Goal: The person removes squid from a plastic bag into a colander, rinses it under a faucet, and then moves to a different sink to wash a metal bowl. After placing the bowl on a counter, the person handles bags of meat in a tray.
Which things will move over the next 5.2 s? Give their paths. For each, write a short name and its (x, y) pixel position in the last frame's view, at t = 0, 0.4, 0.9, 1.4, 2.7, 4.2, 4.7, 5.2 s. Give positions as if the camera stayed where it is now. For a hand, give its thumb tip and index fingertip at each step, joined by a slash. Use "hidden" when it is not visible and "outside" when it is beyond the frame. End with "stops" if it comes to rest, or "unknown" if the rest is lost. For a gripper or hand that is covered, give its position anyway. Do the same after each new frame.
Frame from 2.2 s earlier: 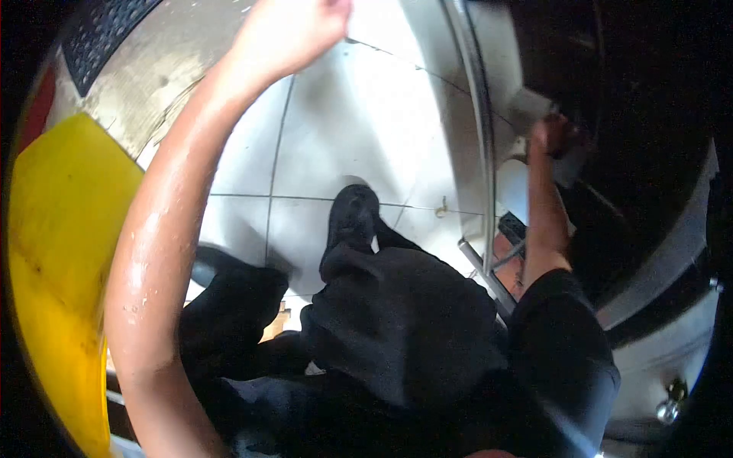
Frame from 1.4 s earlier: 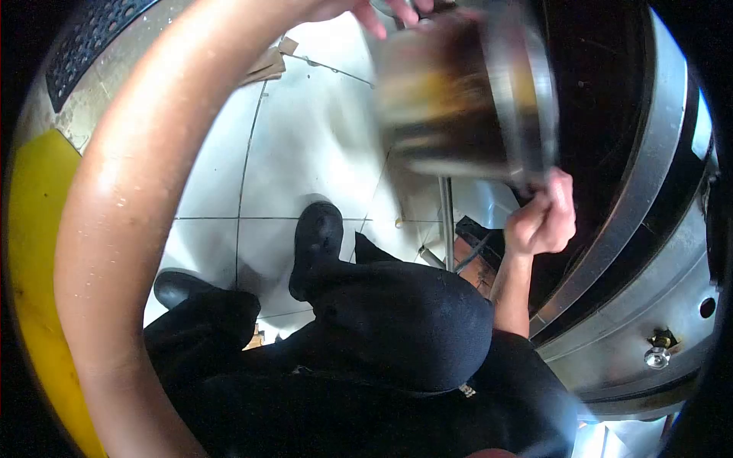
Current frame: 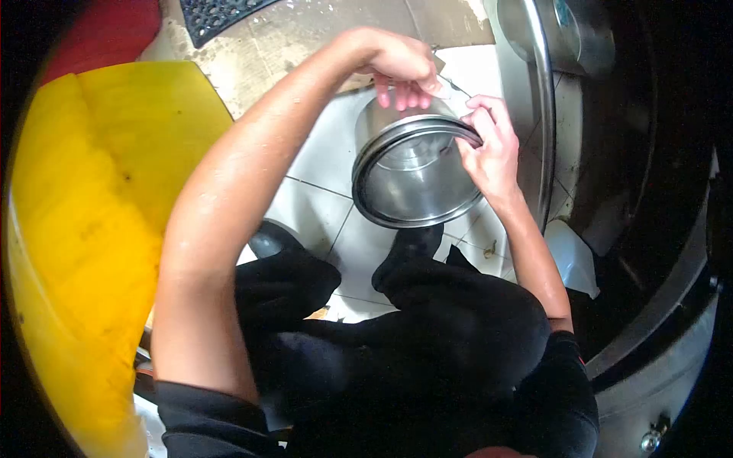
deep steel pot: (410, 160) (393, 113) hidden hidden hidden hidden hidden hidden
nested steel pots: (417, 174) (378, 163) hidden hidden hidden hidden hidden hidden
left hand: (450, 90)/(422, 97) (567, 115)/(565, 97) unknown
right hand: (464, 128)/(472, 120) (497, 129)/(486, 101) unknown

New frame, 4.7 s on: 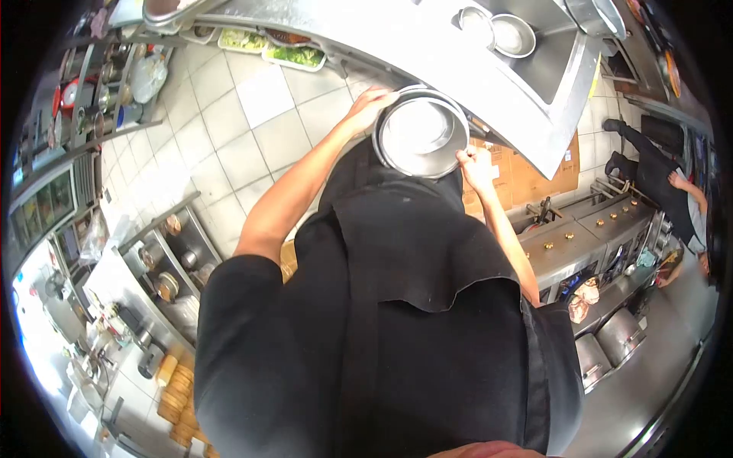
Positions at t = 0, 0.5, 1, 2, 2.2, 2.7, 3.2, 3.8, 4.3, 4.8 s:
deep steel pot: (417, 126) (374, 110) (259, 117) outside outside (544, 9) (531, 20) (545, 5) (548, 18) outside
nested steel pots: (423, 135) (402, 130) (511, 3) (570, 26) stops
blue sponge cloth: (604, 18) (604, 18) (604, 18) (604, 18) (604, 18) (604, 18) (604, 18) (604, 18) (596, 10) (512, 9)
left hand: (394, 103)/(393, 97) (352, 121)/(352, 118) (243, 161)/(237, 150) outside outside outside (541, 0)/outside (521, 15)/(518, 3) (551, 11)/outside (532, 12)/outside
right hand: (460, 148)/(459, 155) (445, 136)/(456, 139) (549, 29)/(544, 29) outside outside (527, 17)/(521, 16) (547, 13)/(537, 12) (565, 33)/(559, 27) (603, 18)/(604, 12) (523, 16)/(512, 7)

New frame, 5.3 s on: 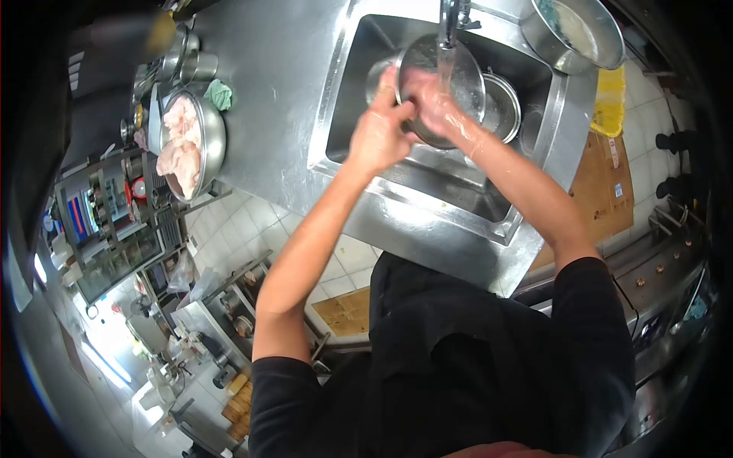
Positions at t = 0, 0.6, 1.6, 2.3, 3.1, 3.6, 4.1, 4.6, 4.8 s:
deep steel pot: (438, 89) (418, 103) (437, 119) (448, 110) (423, 123) (445, 107) (440, 142) (440, 145) (396, 152)
blue sponge cloth: (426, 92) hidden (586, 47) (586, 47) (586, 47) (586, 47) hidden hidden hidden
chrome faucet: (450, 21) (450, 21) (450, 21) (450, 21) (450, 21) (450, 21) (496, 50) (445, 0) (445, 0)
left hand: (410, 130)/(405, 115) (418, 132)/(421, 111) (406, 91)/(406, 103) (421, 139)/(404, 124) (399, 148)/(382, 128) (420, 149)/(404, 134) (380, 147)/(403, 152) (360, 166)/(426, 162) (338, 173)/(396, 168)
right hand: (400, 92)/(395, 87) (407, 122)/(404, 119) (386, 50)/(378, 58) (470, 152)/(469, 136) (432, 82)/(415, 89) (434, 77)/(430, 80) (485, 49)/(488, 46) (515, 85)/(525, 70) (497, 97)/(511, 80)

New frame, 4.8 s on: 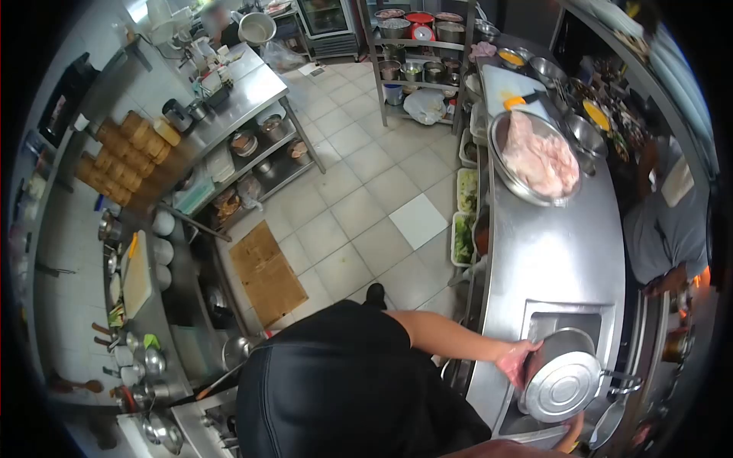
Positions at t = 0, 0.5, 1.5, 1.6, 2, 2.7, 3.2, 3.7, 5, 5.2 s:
deep steel pot: (560, 376) (572, 371) (376, 80) (363, 74) (356, 58) (351, 35) (291, 15) (287, 4) stops
left hand: (541, 339)/(537, 369) (531, 290)/(530, 314) (311, 178)/(313, 182) (316, 168)/(318, 172) (312, 114)/(312, 118) (314, 61)/(313, 64) (304, 52)/(303, 55) (270, 24)/(270, 24) (265, 9)/(266, 9) (264, 4)/(266, 3)
right hand: (574, 406)/(579, 407) (573, 308)/(581, 313) (378, 59)/(381, 62) (360, 62)/(363, 63) (355, 51)/(358, 51) (347, 32)/(348, 32) (293, 12)/(294, 11) (282, 7)/(282, 6) stops

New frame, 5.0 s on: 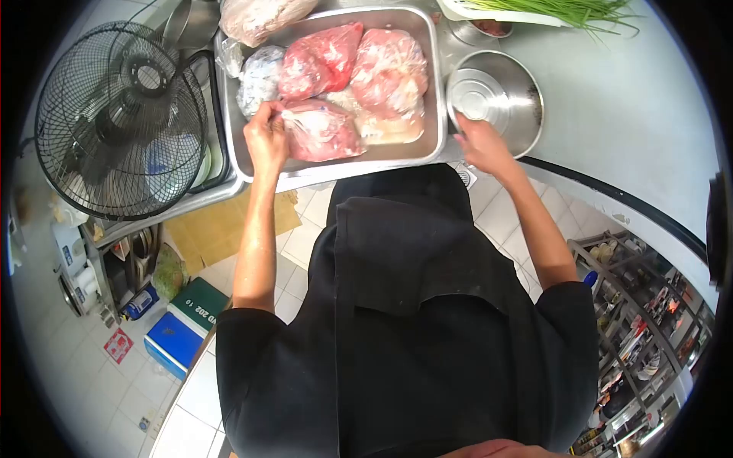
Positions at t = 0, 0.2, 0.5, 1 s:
plastic bag of red meat: (320, 129) (317, 115) (347, 64) (353, 57)
left hand: (279, 114)/(282, 106) (266, 98)/(275, 84) (282, 57)/(296, 33) (351, 50)/(342, 28)
right hand: (460, 134)/(454, 103) (445, 130)/(443, 101) (399, 74)/(392, 31) (359, 41)/(357, 34)

